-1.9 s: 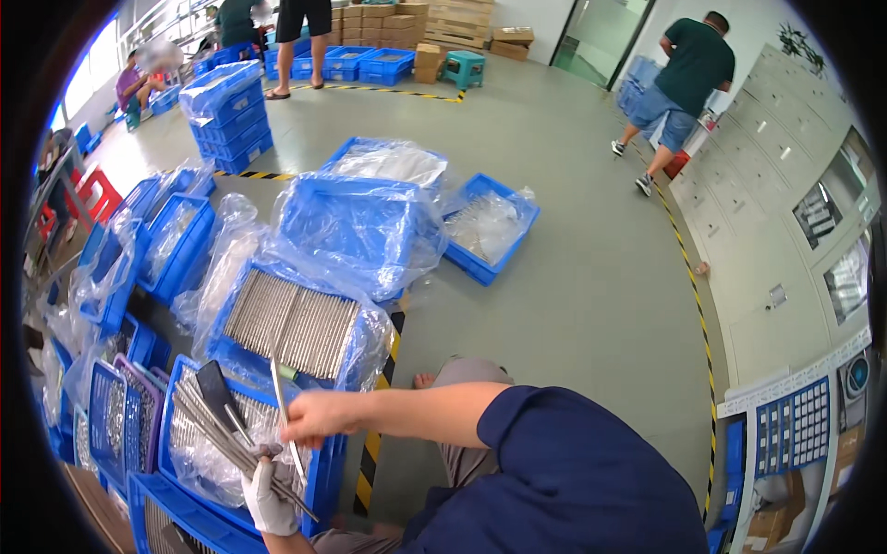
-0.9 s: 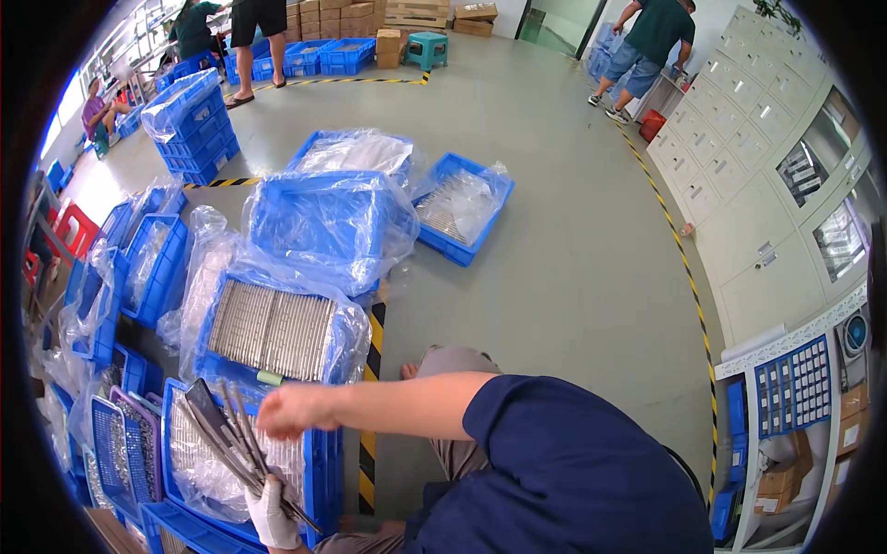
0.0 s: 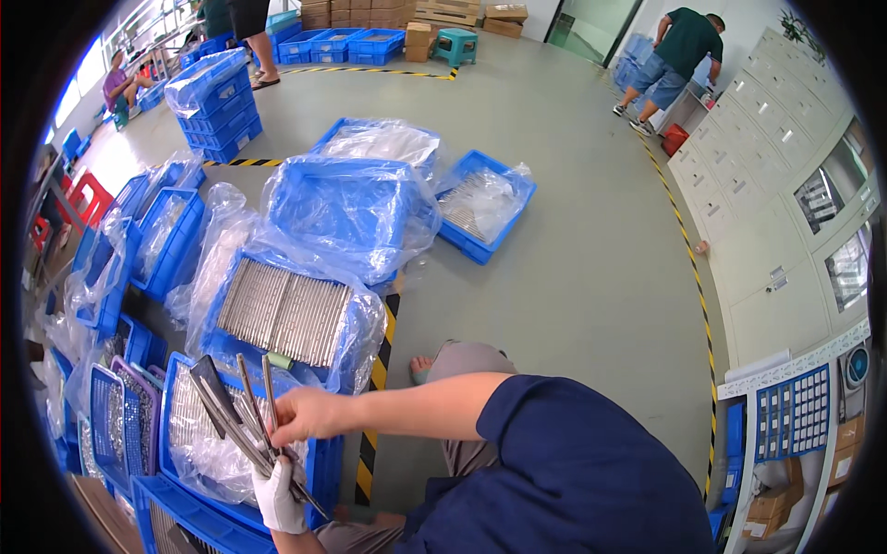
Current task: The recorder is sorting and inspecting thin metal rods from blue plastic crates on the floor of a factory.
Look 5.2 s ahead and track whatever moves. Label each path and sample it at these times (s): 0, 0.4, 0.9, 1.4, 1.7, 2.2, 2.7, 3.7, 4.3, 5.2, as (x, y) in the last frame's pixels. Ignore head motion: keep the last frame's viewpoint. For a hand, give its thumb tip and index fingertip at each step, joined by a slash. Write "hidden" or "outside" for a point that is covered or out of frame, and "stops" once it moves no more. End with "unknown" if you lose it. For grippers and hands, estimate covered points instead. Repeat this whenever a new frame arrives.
bunch of thin metal rods: (259, 446) (256, 447) (250, 451) (229, 466) (270, 456) (264, 443) (272, 448) (270, 457) (303, 444) (267, 449)
left hand: (282, 456)/(277, 447) (281, 452)/(278, 445) (269, 460)/(258, 444) (239, 464)/(229, 444) (283, 463)/(286, 451) (298, 456)/(303, 447) (290, 447)/(302, 443) (290, 457)/(298, 447) (325, 447)/(337, 453) (280, 445)/(277, 426)
right hand: (275, 444)/(273, 438) (273, 439)/(277, 441) (274, 466)/(290, 476) (306, 502)/(311, 502) (261, 359)/(262, 368) (284, 370)/(279, 363) (287, 431)/(281, 428) (278, 377)/(276, 380) (289, 390)/(283, 385) (296, 447)/(303, 460)

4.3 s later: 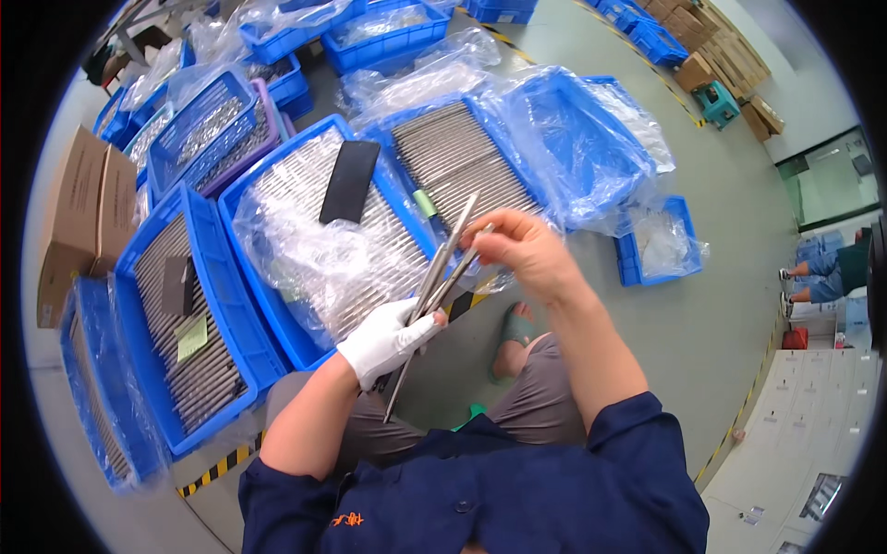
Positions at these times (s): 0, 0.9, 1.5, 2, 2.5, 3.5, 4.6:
bunch of thin metal rods: (427, 298) (386, 273) (429, 306) (433, 305) (418, 309) (335, 285) (105, 379)
left hand: (445, 317)/(437, 329) (410, 281)/(415, 261) (436, 334)/(452, 328) (436, 332)/(448, 325) (439, 325)/(442, 314) (323, 234)/(342, 238) (153, 389)/(155, 384)
right hand: (476, 243)/(467, 233) (421, 296)/(411, 311) (508, 179)/(488, 179) (491, 219)/(482, 213) (420, 284)/(418, 273) (448, 392)/(443, 398) (522, 256)/(517, 267)

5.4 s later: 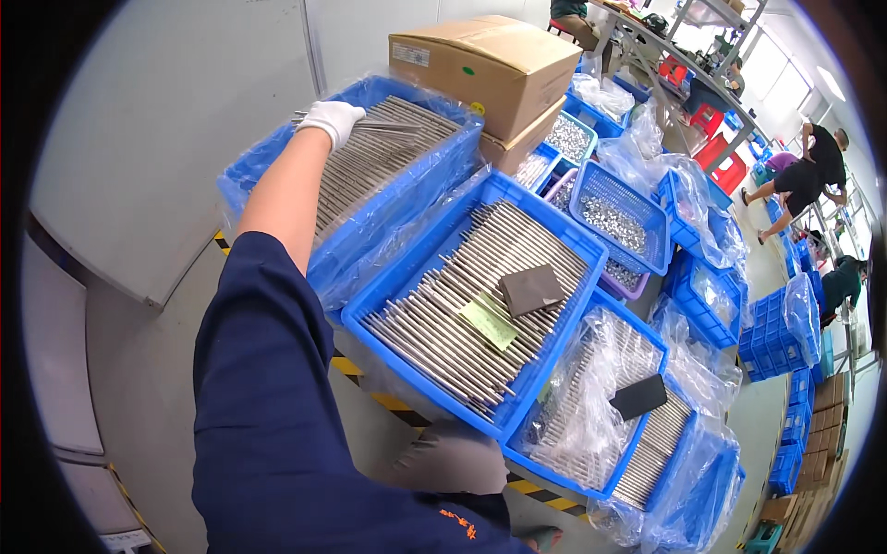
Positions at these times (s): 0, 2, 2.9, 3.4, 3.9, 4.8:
left hand: (347, 124)/(353, 120) (340, 119)/(331, 129) (649, 447)/(656, 432) (629, 425)/(638, 413) (630, 434)/(633, 425) (641, 422)/(640, 414)
right hand: outside outside outside outside outside (642, 545)/(649, 533)

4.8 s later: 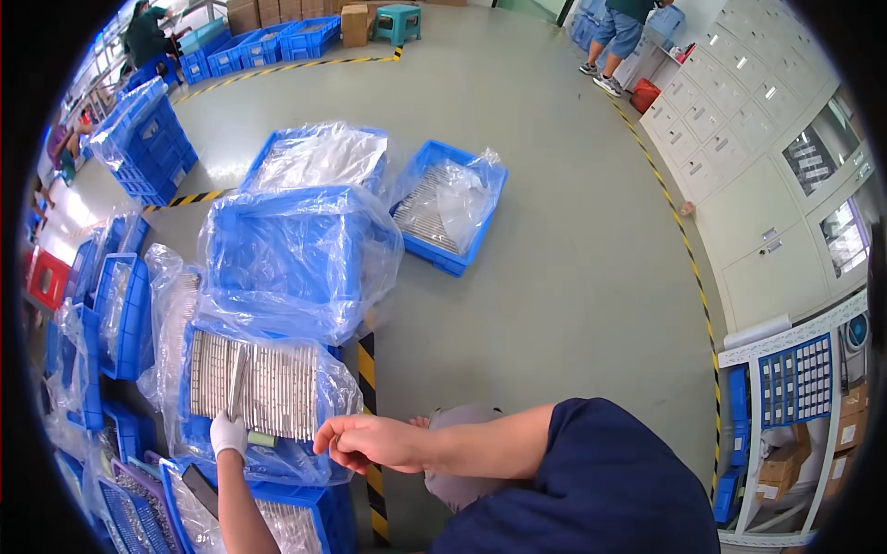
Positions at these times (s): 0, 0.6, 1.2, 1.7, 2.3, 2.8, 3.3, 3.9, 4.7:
bunch of thin metal rods: (237, 385) (232, 528) outside outside outside outside outside outside outside
left hand: (237, 416)/(232, 414) (269, 547)/(274, 539) outside outside outside outside outside outside outside
right hand: (341, 450)/(320, 453) (322, 498)/(307, 488) (236, 480)/(219, 476) (246, 511)/(220, 495) outside/(285, 548) (294, 539)/(297, 537) outside (268, 514)/(252, 503) (277, 521)/(281, 525)

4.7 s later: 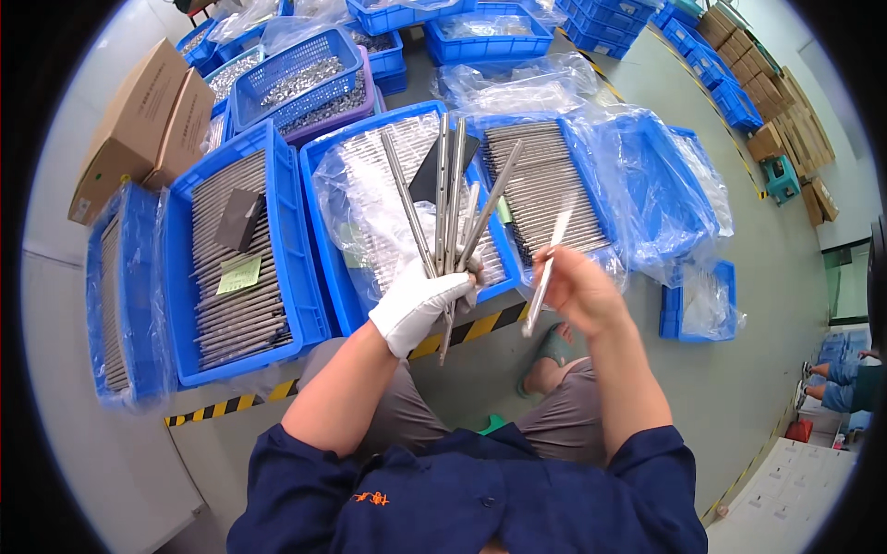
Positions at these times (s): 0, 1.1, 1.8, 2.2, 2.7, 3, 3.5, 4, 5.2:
bunch of thin metal rods: (448, 235) (477, 274) (468, 264) (462, 267) (457, 267) (486, 278) (480, 275) (468, 258) (493, 283)
left hand: (475, 279)/(478, 270) (494, 313)/(494, 306) (490, 293)/(494, 288) (490, 300)/(493, 279) (478, 295)/(481, 283) (502, 315)/(503, 309) (498, 313)/(497, 309) (485, 289)/(487, 281) (495, 325)/(509, 314)
right hand: (557, 252)/(542, 255) (590, 246)/(580, 233) (540, 255)/(533, 252) (471, 329)/(465, 337) (551, 252)/(543, 252) (604, 227)/(591, 223) (581, 243)/(575, 235) (494, 285)/(488, 282) (614, 240)/(600, 229)

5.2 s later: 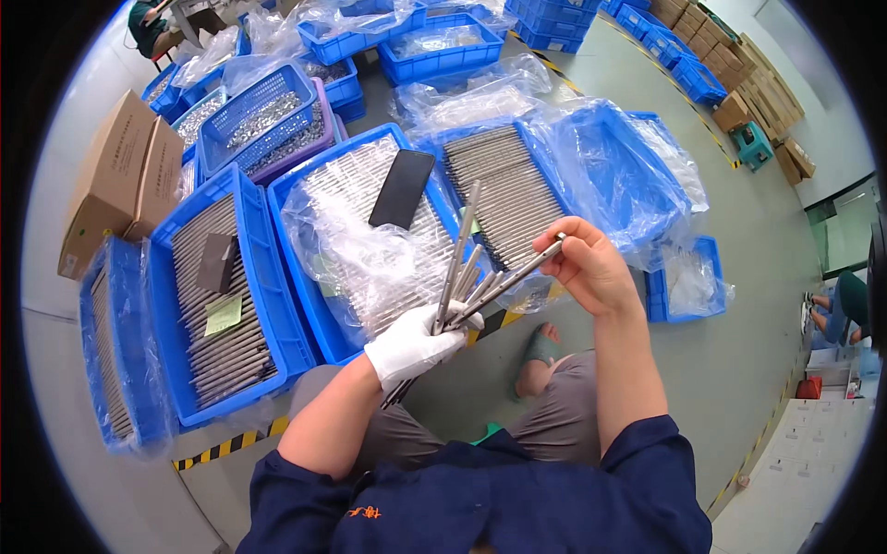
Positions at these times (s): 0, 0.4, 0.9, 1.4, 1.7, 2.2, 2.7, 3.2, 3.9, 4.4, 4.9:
bunch of thin metal rods: (455, 298) (442, 304) (425, 296) (409, 290) (384, 275) (482, 329) (477, 319) (486, 326) (471, 322) (420, 311) (424, 296)
left hand: (464, 337)/(477, 324) (466, 333)/(469, 318) (458, 310)/(461, 294) (439, 288)/(436, 266) (405, 270)/(402, 249) (483, 360)/(492, 354) (476, 352)/(486, 344) (475, 365)/(488, 356) (477, 353)/(485, 344) (453, 313)/(431, 249) (445, 280)/(440, 290)
right hand: (568, 238)/(553, 229) (470, 308)/(464, 295) (526, 244)/(514, 243) (433, 360)/(426, 369) (445, 409)/(437, 413) (554, 231)/(529, 226) (541, 238)/(521, 228) (553, 269)/(535, 251) (506, 282)/(495, 272) (549, 238)/(532, 245) (451, 328)/(439, 343)

